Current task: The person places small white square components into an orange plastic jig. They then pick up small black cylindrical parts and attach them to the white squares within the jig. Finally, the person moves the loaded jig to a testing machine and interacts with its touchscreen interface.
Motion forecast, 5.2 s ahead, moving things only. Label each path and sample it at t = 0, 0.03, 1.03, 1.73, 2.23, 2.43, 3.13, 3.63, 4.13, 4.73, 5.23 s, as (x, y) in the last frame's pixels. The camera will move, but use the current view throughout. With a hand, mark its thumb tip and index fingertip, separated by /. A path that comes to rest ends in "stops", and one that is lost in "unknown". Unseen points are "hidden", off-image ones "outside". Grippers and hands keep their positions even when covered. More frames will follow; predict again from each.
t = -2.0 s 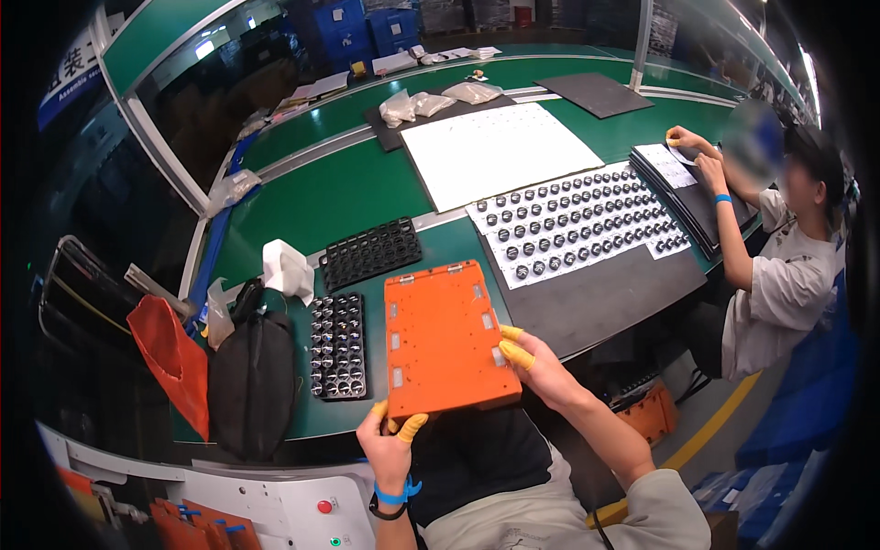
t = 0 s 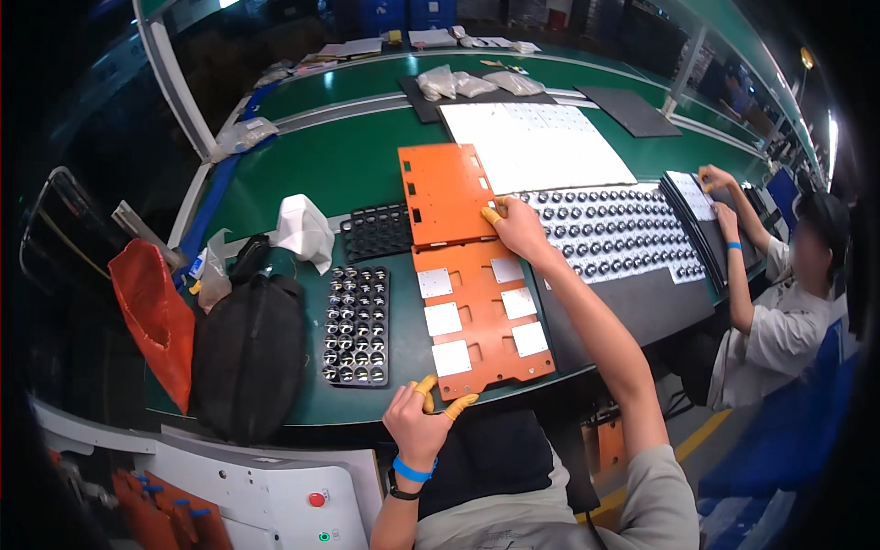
white square with black cylinder: (505, 268) (505, 268) (563, 289) (627, 310) (659, 297) (660, 294) (672, 276) stops
white square with black cylinder: (517, 302) (517, 302) (569, 317) (596, 323) (596, 323) (596, 323) (596, 323) (609, 314) (659, 279) (660, 277) (665, 274)
left hand: (471, 397)/(433, 380) (471, 398)/(433, 381) (460, 393)/(422, 379) (456, 397)/(418, 380) (445, 396)/(411, 381) (449, 399)/(410, 382) (450, 401)/(409, 383) (444, 400)/(409, 383) (456, 401)/(415, 382) stops
right hand: (489, 213)/(495, 207) (492, 216)/(499, 208) (559, 284)/(574, 284) (621, 323)/(637, 315) (662, 306)/(664, 294) (664, 299)/(668, 286) (670, 281)/(675, 266) (613, 317)/(625, 309) (660, 283)/(664, 272) (660, 282)/(662, 271) (610, 301)/(617, 292)

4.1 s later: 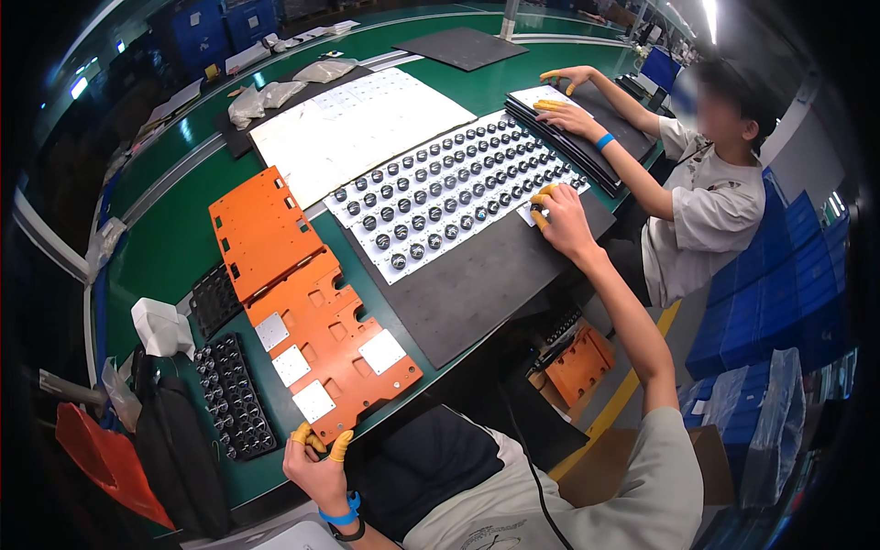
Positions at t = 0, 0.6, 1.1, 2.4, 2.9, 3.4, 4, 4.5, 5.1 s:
white square with black cylinder: (382, 352) (382, 352) (382, 352) (380, 354) (381, 355) (382, 354) (383, 355) (383, 353) (412, 310)
left hand: (355, 431)/(313, 427) (355, 431)/(314, 427) (354, 430)/(315, 429) (299, 411)/(284, 415) (406, 371)/(334, 327) (409, 373)/(335, 327) stops
right hand: (536, 215)/(536, 202) (537, 214)/(535, 201) (468, 268)/(472, 256) (381, 350)/(407, 353) (395, 351)/(408, 358) (385, 346)/(403, 354) (388, 344)/(407, 354) (383, 343)/(406, 355) (433, 310)/(444, 308)

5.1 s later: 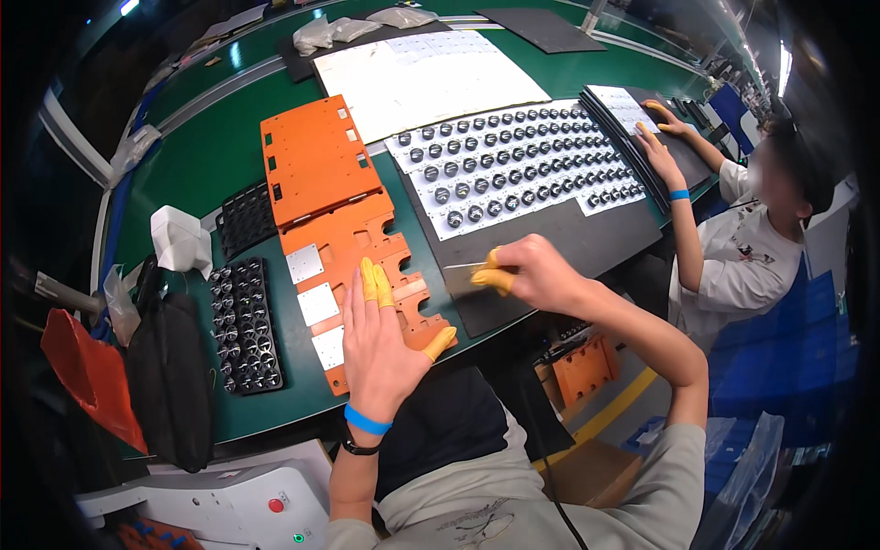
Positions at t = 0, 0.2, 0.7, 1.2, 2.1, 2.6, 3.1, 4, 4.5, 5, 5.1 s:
white square with black cylinder: (465, 272) (531, 249) (558, 245) (586, 209) stops
right hand: (482, 277)/(491, 278) (547, 255)/(557, 253) (565, 249)/(573, 232) (588, 216)/(591, 202) (584, 214)/(588, 199) (584, 213)/(587, 199) (583, 212)/(588, 199) (429, 360)/(418, 321) (403, 356)/(394, 324) stops

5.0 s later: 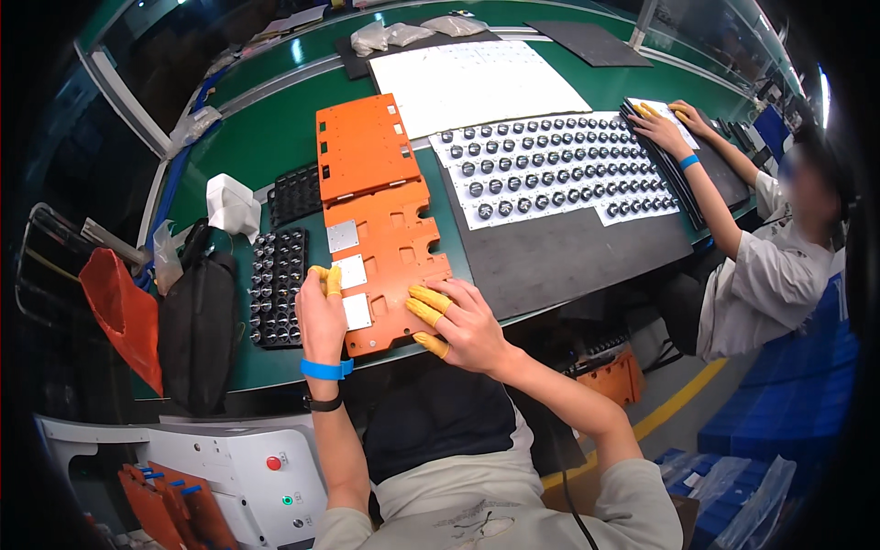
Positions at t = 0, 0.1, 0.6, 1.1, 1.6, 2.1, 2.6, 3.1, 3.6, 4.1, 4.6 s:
white square with black cylinder: (349, 271) (351, 274) (350, 274) (360, 273) (532, 283) (595, 223) (599, 214) stops
white square with black cylinder: (356, 312) (356, 315) (349, 316) (345, 342) (506, 345) (484, 328) (483, 319) (581, 230) (584, 224) stops
left hand: (333, 276)/(329, 280) (333, 276)/(330, 280) (333, 275)/(337, 281) (347, 288)/(371, 279) (506, 291)/(511, 291) (473, 280)/(473, 273) (472, 264)/(488, 265) (420, 237)/(404, 227) (334, 237)/(311, 240) (325, 243)/(317, 242) (326, 237)/(323, 238)
right hand: (421, 334)/(416, 305) (420, 334)/(416, 305) (420, 336)/(417, 306) (429, 325)/(432, 289) (529, 293)/(536, 270) (594, 229)/(603, 214) (550, 271)/(564, 241) (572, 245)/(584, 226) (582, 227)/(589, 212) stops

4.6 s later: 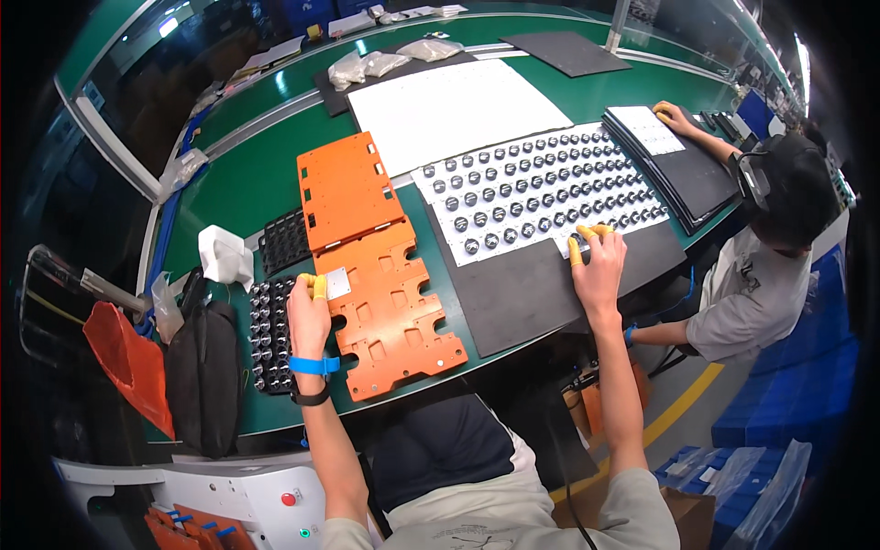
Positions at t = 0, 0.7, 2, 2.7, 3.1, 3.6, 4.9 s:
white square with black cylinder: (334, 283) (337, 284) (337, 279) (337, 278) (337, 279) (333, 271) (559, 252)
left hand: (319, 280)/(316, 281) (322, 277)/(319, 286) (318, 284)/(317, 279) (317, 278)/(316, 282) (317, 283)/(317, 280) (312, 270)/(315, 277) (437, 336)/(394, 300)
right hand: (574, 244)/(583, 228) (419, 388)/(404, 341) (418, 378)/(406, 338) (416, 376)/(406, 338) (418, 376)/(407, 338) (419, 375)/(407, 338) (561, 256)/(567, 241)

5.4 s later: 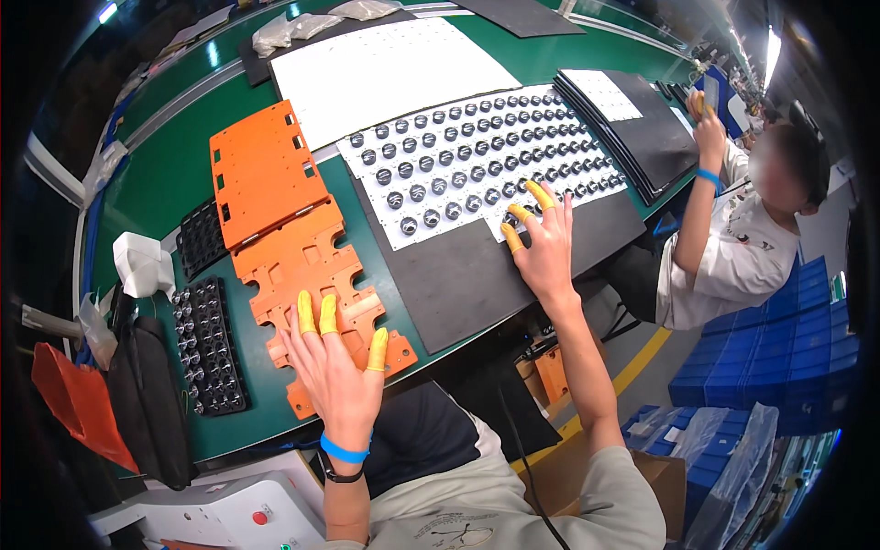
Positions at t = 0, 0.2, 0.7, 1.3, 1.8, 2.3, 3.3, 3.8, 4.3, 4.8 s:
orange hinged plastic jig: (296, 257) (294, 257) (294, 259) (294, 262) (293, 261) (289, 249) stops
flat white square plate: hidden hidden hidden hidden hidden hidden (364, 46) (353, 53) (339, 86) (333, 85)
flat white square plate: hidden hidden hidden hidden hidden hidden (381, 34) (371, 41) (356, 71) (354, 71)
left hand: (377, 334)/(328, 298) (379, 334)/(327, 300) (385, 332)/(329, 301) (383, 328)/(329, 292) (377, 321)/(327, 290) (363, 312)/(318, 280) (386, 364)/(339, 312) (383, 362)/(336, 312) (382, 351)/(334, 313) (382, 343)/(333, 309)
right hand: (508, 227)/(515, 212) (507, 228)/(516, 206) (505, 225)/(520, 200) (507, 220)/(519, 199) (507, 214)/(516, 199) (494, 209)/(505, 194) (348, 61)/(366, 35) (333, 75)/(352, 52) (343, 113)/(361, 76) (361, 114)/(373, 98)

